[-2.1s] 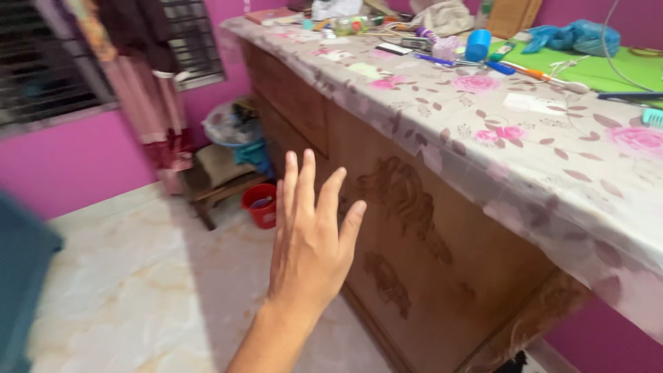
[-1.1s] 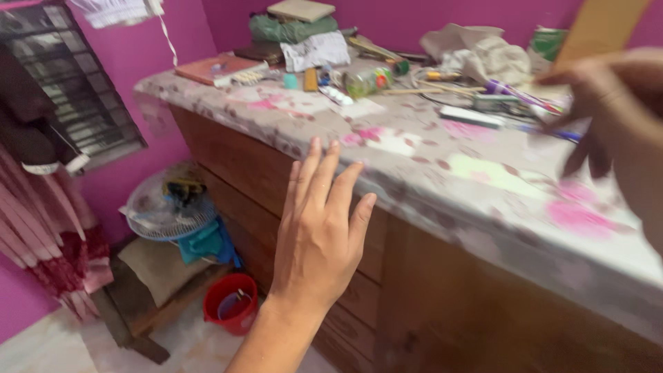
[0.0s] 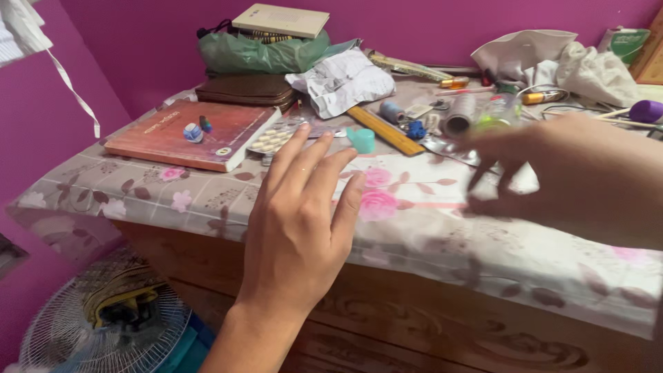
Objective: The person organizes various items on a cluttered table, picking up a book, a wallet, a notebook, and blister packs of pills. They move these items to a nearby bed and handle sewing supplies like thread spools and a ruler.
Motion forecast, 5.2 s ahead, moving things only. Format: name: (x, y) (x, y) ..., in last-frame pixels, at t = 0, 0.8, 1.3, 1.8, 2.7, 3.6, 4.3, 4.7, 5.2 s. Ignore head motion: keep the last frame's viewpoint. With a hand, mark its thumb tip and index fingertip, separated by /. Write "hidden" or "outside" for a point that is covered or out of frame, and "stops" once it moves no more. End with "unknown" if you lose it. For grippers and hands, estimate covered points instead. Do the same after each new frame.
red Bengali textbook: (195, 133) (195, 133) (191, 127) (192, 130) (175, 161) (171, 166) (169, 167) (168, 162) (162, 167)
blister packs of cream pills: (271, 140) (271, 140) (271, 140) (271, 140) (271, 140) (271, 140) (271, 140) (283, 140) (299, 155)
left hand: (361, 179)/(347, 151) (223, 133)/(224, 115) (164, 160)/(150, 136) (171, 171)/(168, 140) (127, 135)/(129, 126) (147, 235)/(163, 181) (131, 161)/(130, 139) (126, 164)/(127, 149) (131, 158)/(130, 148)
right hand: (469, 211)/(448, 164) (306, 140)/(299, 112) (221, 154)/(235, 142) (161, 189)/(169, 167) (159, 191)/(175, 159) (162, 198)/(176, 172) (212, 158)/(229, 126) (259, 158)/(271, 145) (279, 149)/(299, 133)

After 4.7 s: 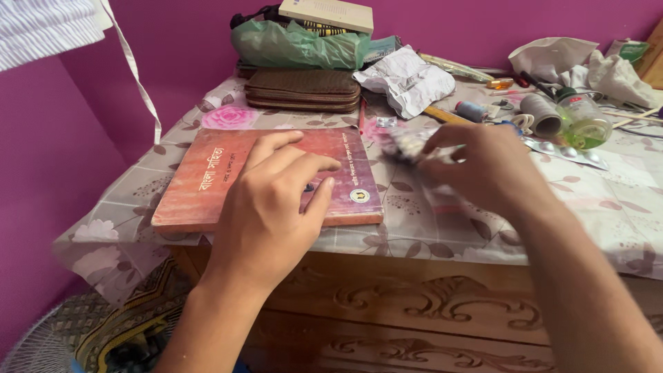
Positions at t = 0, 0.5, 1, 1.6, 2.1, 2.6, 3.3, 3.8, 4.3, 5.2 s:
red Bengali textbook: (269, 176) (266, 180) (274, 177) (268, 177) (232, 165) (382, 126) outside outside outside outside
blister packs of cream pills: (409, 147) (432, 162) (455, 120) (398, 137) stops
left hand: (328, 183)/(331, 164) (335, 175)/(336, 162) (351, 171)/(356, 157) (360, 210)/(343, 171) (370, 142)/(328, 143) (384, 205)/(371, 148) outside/(631, 196) outside outside outside
right hand: (425, 167)/(427, 153) (453, 157)/(459, 140) (460, 145)/(473, 117) (452, 121)/(467, 82) (410, 134)/(400, 144) (470, 147)/(462, 108) outside outside outside outside

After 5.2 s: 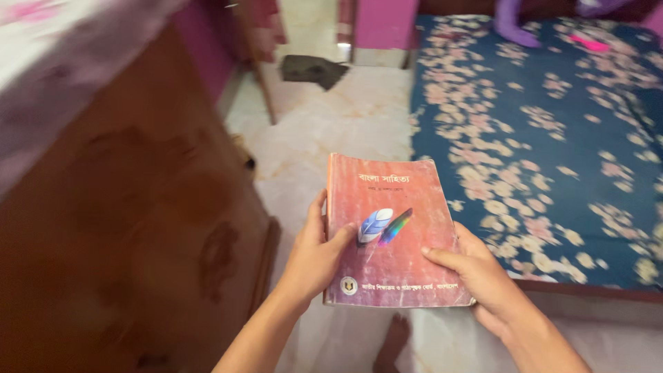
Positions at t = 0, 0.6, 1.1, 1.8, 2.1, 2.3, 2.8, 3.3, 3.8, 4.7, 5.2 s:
red Bengali textbook: (392, 230) (495, 233) (477, 264) hidden hidden hidden hidden hidden hidden hidden hidden
left hand: (352, 224)/(325, 188) (467, 216)/(467, 172) (463, 203)/(445, 202) (169, 166)/(138, 138) outside unknown
right hand: (427, 248)/(420, 223) (501, 269)/(532, 263) (492, 244)/(487, 255) (227, 181)/(218, 113) outside outside unknown

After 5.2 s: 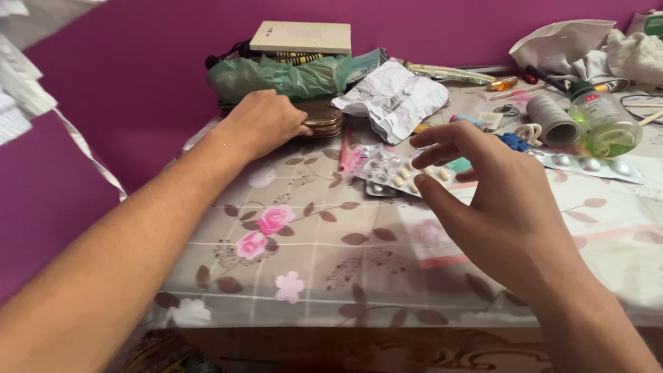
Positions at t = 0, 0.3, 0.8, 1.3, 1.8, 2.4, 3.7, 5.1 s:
brown leather zip wallet: (300, 117) (334, 177) (306, 185) (298, 190) (299, 191) (301, 187) stops
green and cream hardcover book: (301, 36) (301, 36) (301, 36) (297, 35) (302, 38) (306, 39) (274, 18) (238, 170)
left hand: (314, 135)/(291, 127) (365, 183)/(329, 166) (291, 94)/(282, 65) (288, 101)/(291, 52) (278, 60)/(284, 59) (288, 68)/(279, 62) outside (293, 189)/(278, 159)
right hand: (419, 179)/(420, 142) (360, 212)/(370, 142) (345, 220)/(339, 184) (347, 213)/(333, 187) (353, 209)/(337, 186) (353, 208)/(338, 183) (358, 211)/(339, 183) (363, 159)/(348, 131)

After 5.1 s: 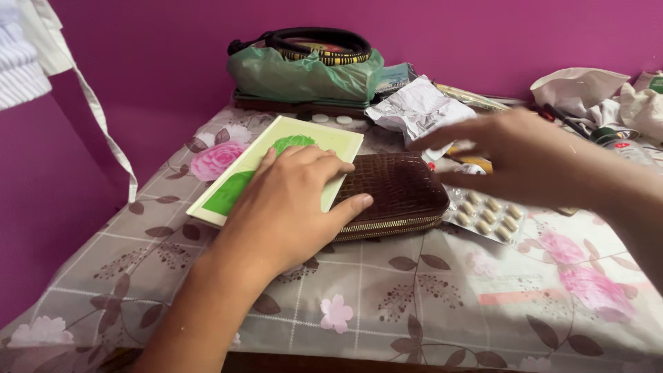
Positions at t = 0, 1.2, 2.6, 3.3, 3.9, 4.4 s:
small light blue book: (394, 79) (397, 80) (460, 134) (430, 163) stops
left hand: (368, 201)/(345, 167) (365, 191)/(349, 166) (355, 201)/(342, 167) stops
right hand: (436, 178)/(415, 147) (407, 114)/(405, 65) (487, 157)/(446, 143) (385, 120)/(392, 118) (370, 128)/(341, 120) (342, 132)/(320, 119)

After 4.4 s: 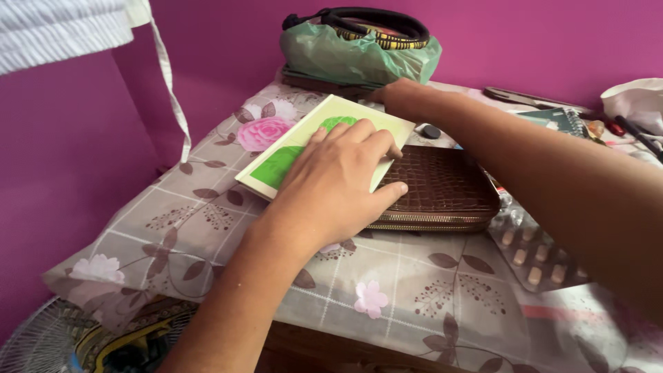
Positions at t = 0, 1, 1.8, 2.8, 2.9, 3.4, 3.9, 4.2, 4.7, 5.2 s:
green and cream hardcover book: (326, 150) (317, 157) (322, 165) outside outside hidden hidden hidden hidden hidden
left hand: (402, 191)/(390, 155) (399, 196)/(386, 159) (295, 155)/(261, 127) (640, 156)/(599, 132) outside unknown
right hand: (386, 119)/(365, 104) (409, 103)/(385, 101) (548, 115)/(546, 89) unknown

